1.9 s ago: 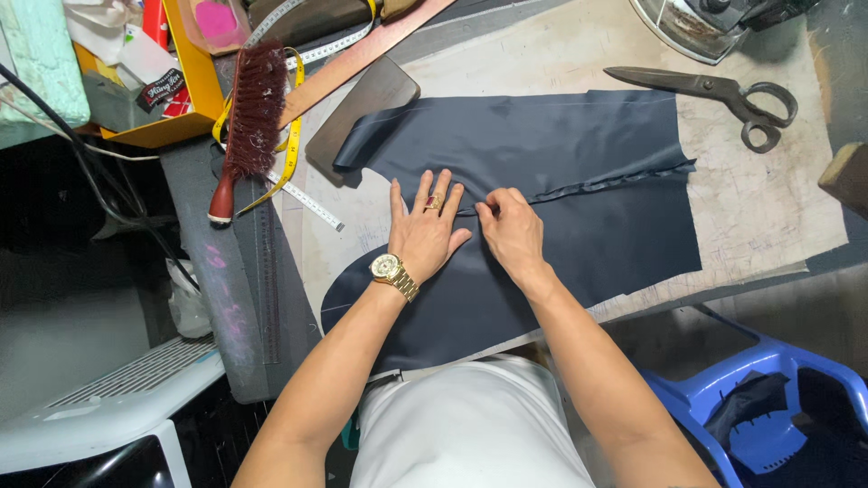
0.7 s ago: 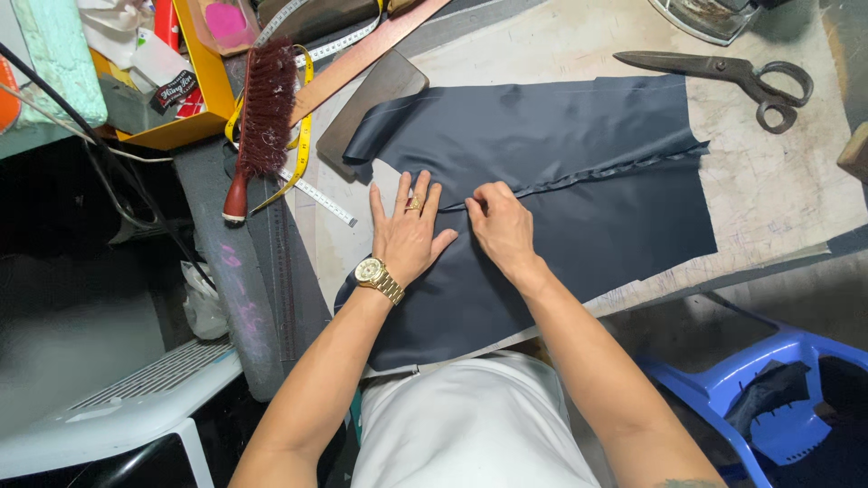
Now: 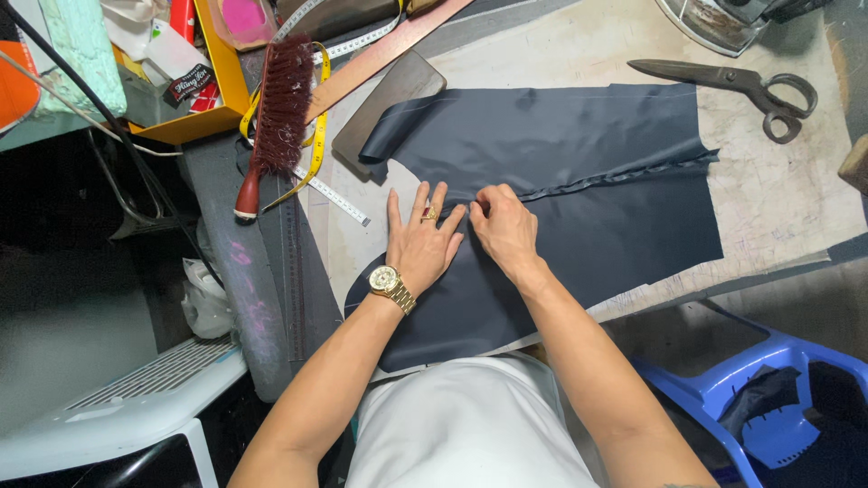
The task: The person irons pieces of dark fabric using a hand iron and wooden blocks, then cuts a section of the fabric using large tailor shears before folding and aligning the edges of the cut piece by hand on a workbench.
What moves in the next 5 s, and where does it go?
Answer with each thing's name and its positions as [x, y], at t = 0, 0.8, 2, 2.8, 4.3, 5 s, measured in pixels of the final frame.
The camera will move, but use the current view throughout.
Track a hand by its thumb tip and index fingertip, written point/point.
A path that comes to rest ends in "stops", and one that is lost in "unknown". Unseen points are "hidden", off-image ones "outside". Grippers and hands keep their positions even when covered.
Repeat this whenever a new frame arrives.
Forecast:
dark navy fabric piece: [537, 214] [533, 214] [533, 215] [533, 212] [531, 216] [512, 224]
left hand: [462, 233]/[462, 207] [444, 231]/[435, 194] [439, 238]/[442, 214] [435, 238]/[438, 213] [428, 214]/[418, 220] [434, 212]/[421, 217]
right hand: [475, 206]/[480, 204] [467, 208]/[474, 207] [459, 210]/[464, 210] [445, 214]/[453, 218] [441, 217]/[453, 219] [640, 216]/[650, 214]

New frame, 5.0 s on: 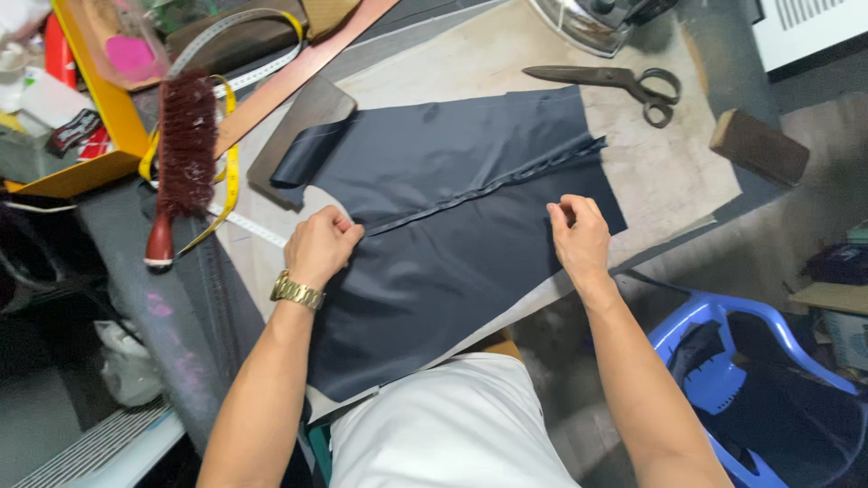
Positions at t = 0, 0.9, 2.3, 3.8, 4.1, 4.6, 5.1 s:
large tailor shears: [624, 79] [667, 136] [678, 127] stops
gray-brown rectangular block: [300, 133] [300, 133] [300, 133] [401, 80] [581, 116] [584, 128] [584, 128]
dark brown rectangular block: [759, 148] [759, 148] [621, 134] [601, 175] stops
left hand: [359, 230]/[347, 236] [515, 180]/[493, 146] [594, 177]/[578, 106] [414, 97]/[412, 52] [613, 114]/[608, 114] [458, 251]/[438, 229] [327, 243]/[328, 239]
right hand: [551, 206]/[559, 204] [677, 179]/[690, 183] [605, 140]/[623, 117] [622, 168]/[642, 144] [665, 169]/[677, 151] [574, 247]/[572, 240] [445, 267]/[443, 257]

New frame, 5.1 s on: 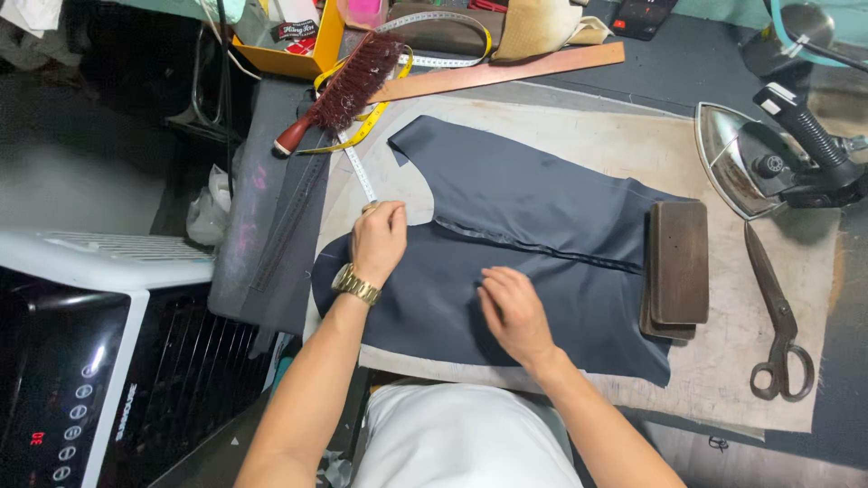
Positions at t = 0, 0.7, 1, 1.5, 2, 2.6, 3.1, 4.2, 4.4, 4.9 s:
left hand: [402, 209]/[405, 208] [450, 213]/[442, 220] [442, 191]/[435, 180] [444, 177]/[444, 150] [442, 217]/[427, 228] [438, 233]/[420, 229] [445, 226]/[433, 239] stops
right hand: [478, 289]/[481, 279] [417, 309]/[425, 292] [412, 308]/[420, 286] [419, 330]/[426, 307] [418, 329]/[425, 311] [442, 270]/[449, 255] [435, 274]/[444, 253] [511, 306]/[520, 293] [524, 312]/[535, 298] [500, 277]/[508, 265]

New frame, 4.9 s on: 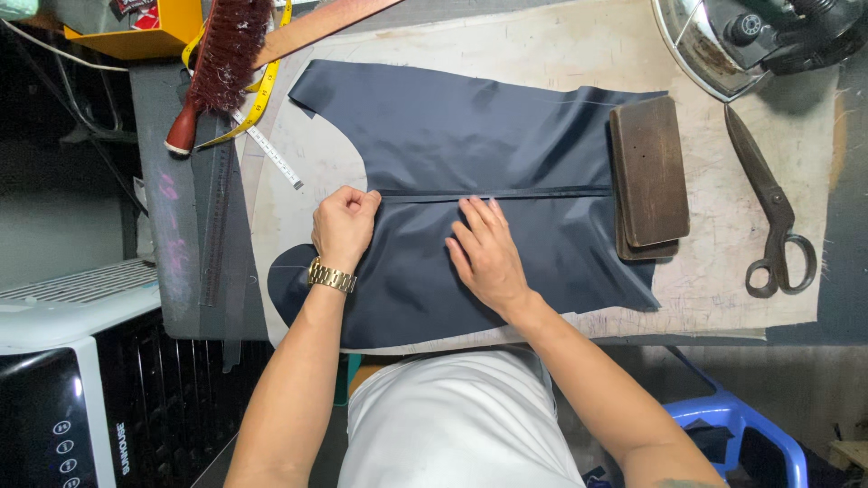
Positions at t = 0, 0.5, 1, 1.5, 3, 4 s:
right hand: [445, 240]/[451, 224] [385, 233]/[385, 217] [465, 227]/[474, 210] [466, 226]/[471, 205] [392, 307]/[388, 292] [767, 6]/outside

